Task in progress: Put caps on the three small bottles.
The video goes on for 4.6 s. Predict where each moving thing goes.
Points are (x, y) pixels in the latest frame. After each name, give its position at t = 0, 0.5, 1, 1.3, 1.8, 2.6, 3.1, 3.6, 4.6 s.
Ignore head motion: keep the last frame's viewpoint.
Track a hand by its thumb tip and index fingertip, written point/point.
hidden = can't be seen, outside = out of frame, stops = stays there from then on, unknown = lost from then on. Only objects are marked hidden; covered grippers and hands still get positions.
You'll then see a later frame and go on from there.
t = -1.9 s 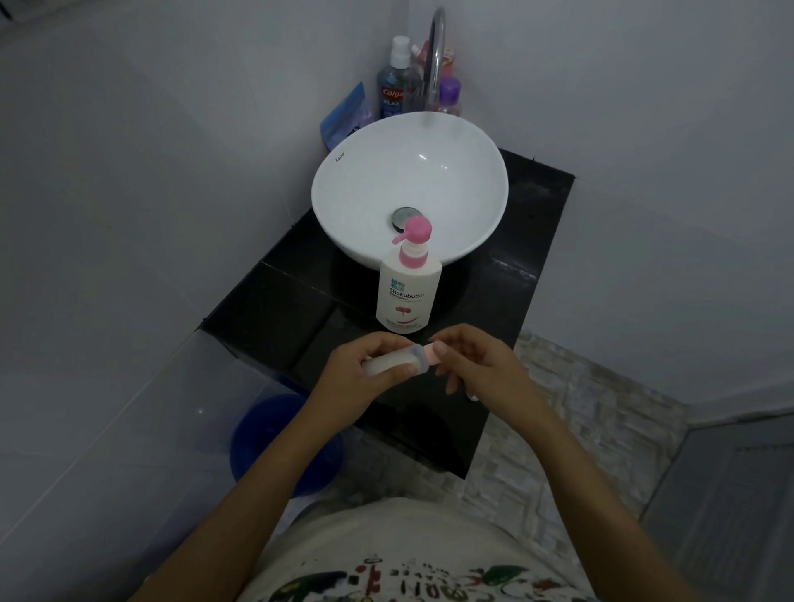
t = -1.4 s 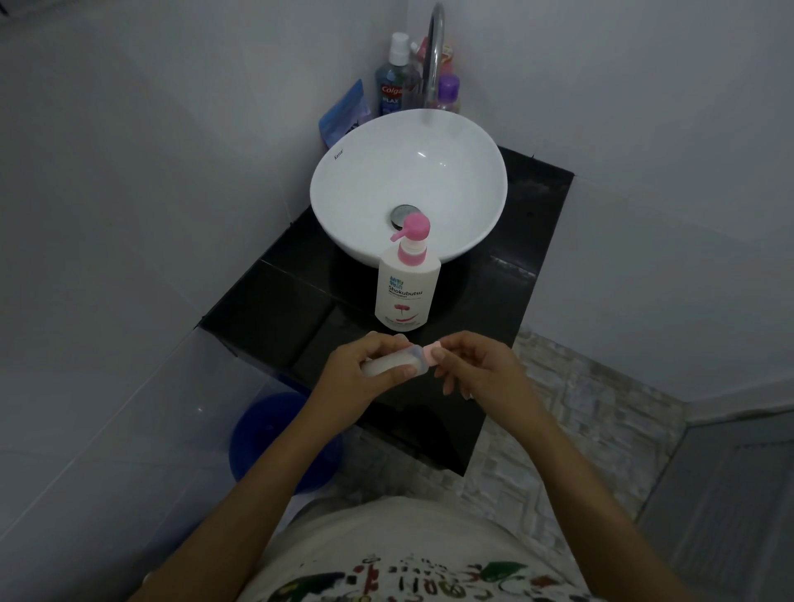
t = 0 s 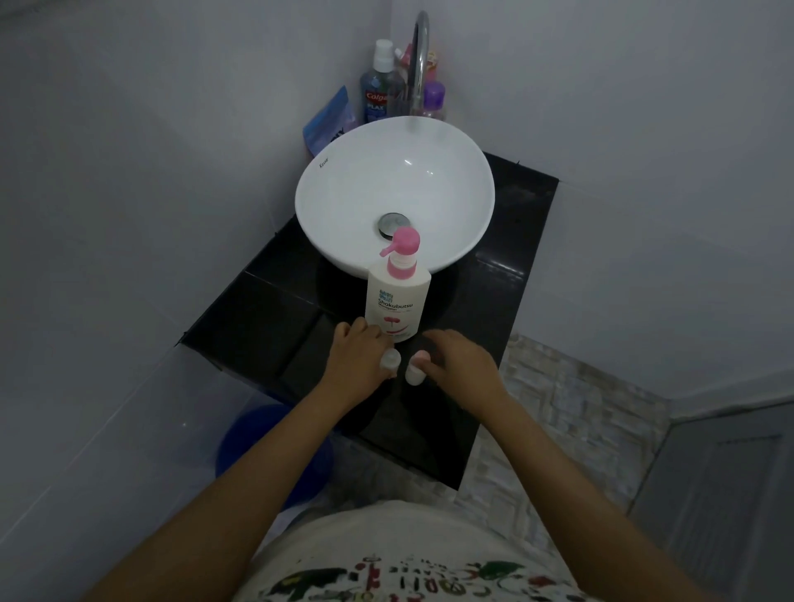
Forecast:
small translucent bottle: (390, 362) (380, 354) (385, 359) (382, 371) (378, 378) (382, 375) stops
small pink cap: hidden (461, 382) (461, 376) (449, 338) (420, 358) (428, 367) stops
left hand: (396, 368)/(391, 343) (381, 363)/(376, 337) (379, 358)/(372, 333) (386, 366)/(383, 340) (395, 375)/(399, 353) stops
right hand: (415, 356)/(424, 330) (460, 376)/(474, 373) (463, 373)/(468, 374) (452, 336)/(450, 327) (427, 358)/(417, 344) (427, 350)/(425, 356) (428, 360)/(423, 355) (428, 362)/(424, 354) (424, 356)/(420, 360)

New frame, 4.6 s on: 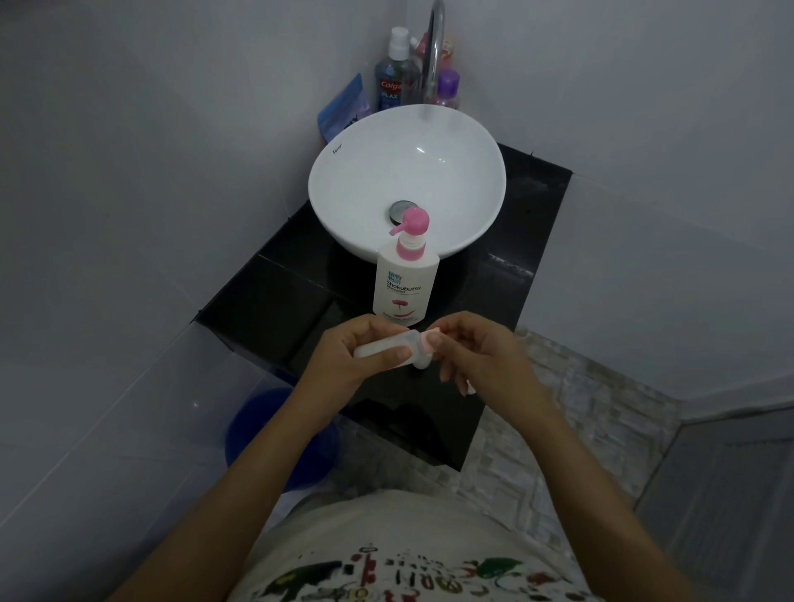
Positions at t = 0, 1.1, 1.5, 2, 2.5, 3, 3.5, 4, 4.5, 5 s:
small pink cap: (432, 340) (401, 337) stops
small white cap: (470, 389) (470, 389) (470, 389) (471, 383) (448, 359) (421, 328) (424, 338) (419, 337) (418, 339) (413, 333)
left hand: (406, 351)/(408, 335) (353, 365)/(348, 350) (375, 360)/(364, 326) (372, 358)/(364, 336) (360, 355)/(349, 330) (383, 358)/(388, 334) (387, 355)/(393, 332) (385, 351)/(390, 329) stops
right hand: (430, 331)/(426, 336) (396, 334)/(401, 328) (422, 322)/(430, 305) (462, 383)/(479, 378) (451, 355)/(456, 353) (430, 329)/(423, 318) (425, 315)/(426, 340) (419, 330)/(417, 322) (420, 321)/(419, 333) (413, 334)/(409, 330)

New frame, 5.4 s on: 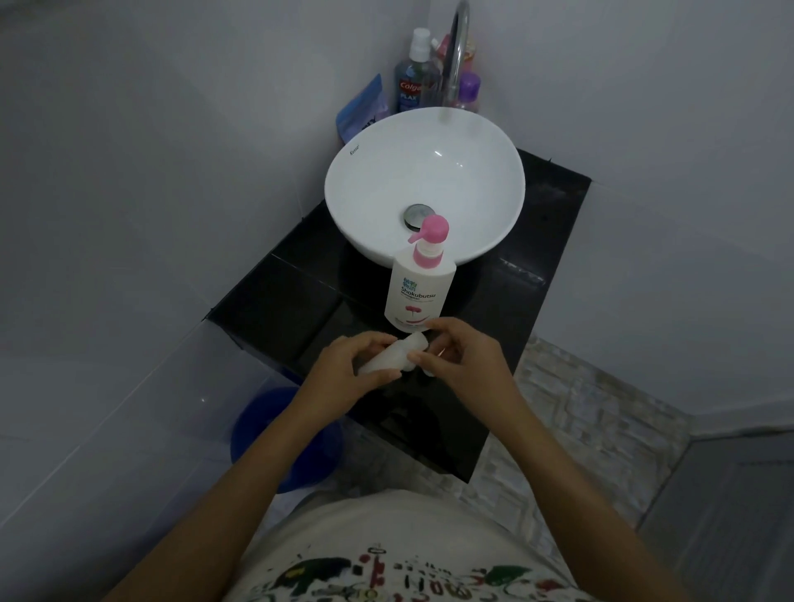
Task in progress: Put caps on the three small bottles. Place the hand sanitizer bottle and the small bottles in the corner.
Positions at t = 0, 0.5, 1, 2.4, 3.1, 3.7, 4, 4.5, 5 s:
white pump bottle with pink top: (419, 288) (419, 288) (419, 288) (228, 245) stops
small translucent bottle: (409, 358) (409, 358) (409, 358) (409, 358) (409, 358) (407, 358) (407, 355) (309, 288) (275, 284)
small translucent bottle: (388, 359) (382, 350) (382, 350) (382, 350) (382, 350) (381, 352) (379, 350) (279, 309) (257, 298)
small pink cap: (413, 344) (413, 344) (413, 344) (413, 344) (413, 344) (413, 346) (411, 343) (310, 270) (270, 266)
small white cap: (417, 341) (389, 338) (384, 338) (384, 338) (384, 338) (384, 341) (380, 340) (273, 299) (252, 289)
left hand: (397, 374)/(396, 342) (386, 362)/(386, 337) (371, 319)/(364, 276) (236, 262)/(208, 257) (217, 297)/(205, 290) (387, 367)/(388, 337) (383, 356)/(382, 341) (283, 312)/(272, 301) (261, 296)/(250, 299)
right hand: (411, 353)/(417, 327) (458, 332)/(463, 329) (446, 313)/(460, 282) (255, 256)/(237, 235) (303, 252)/(304, 236) (404, 357)/(418, 346) (404, 349)/(416, 341) (303, 285)/(311, 273) (271, 279)/(279, 272)

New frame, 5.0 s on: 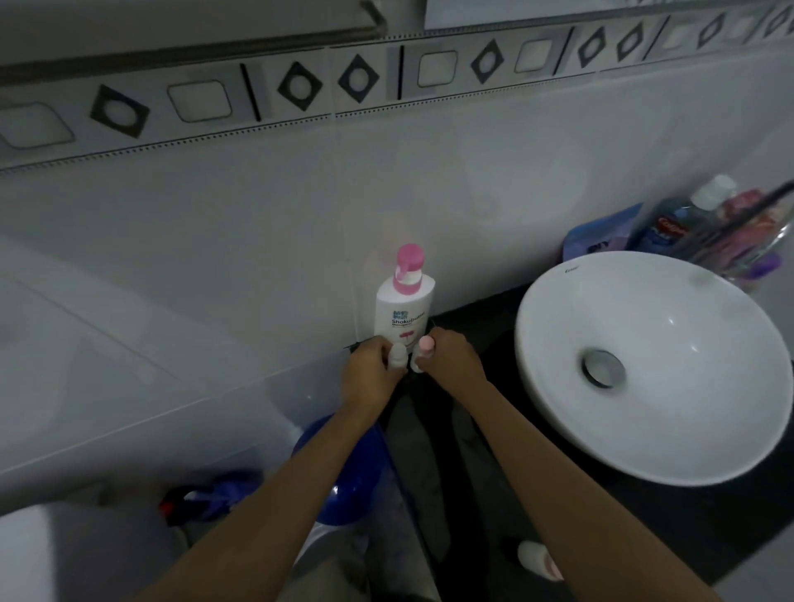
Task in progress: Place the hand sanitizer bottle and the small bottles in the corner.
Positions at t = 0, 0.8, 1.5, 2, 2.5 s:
small translucent bottle: (536, 559) (536, 559) (536, 558) (503, 458) (441, 354)
small pink cap: (557, 565) (557, 565) (556, 560) (523, 455) (449, 340)
left hand: (403, 364)/(393, 362) (389, 383)/(376, 369) (442, 517)/(430, 480) (431, 517)/(441, 471) (431, 514)/(440, 469)
right hand: (422, 356)/(432, 352) (424, 370)/(436, 355) (527, 571)/(559, 549) (504, 476)/(518, 459) (444, 356)/(452, 347)

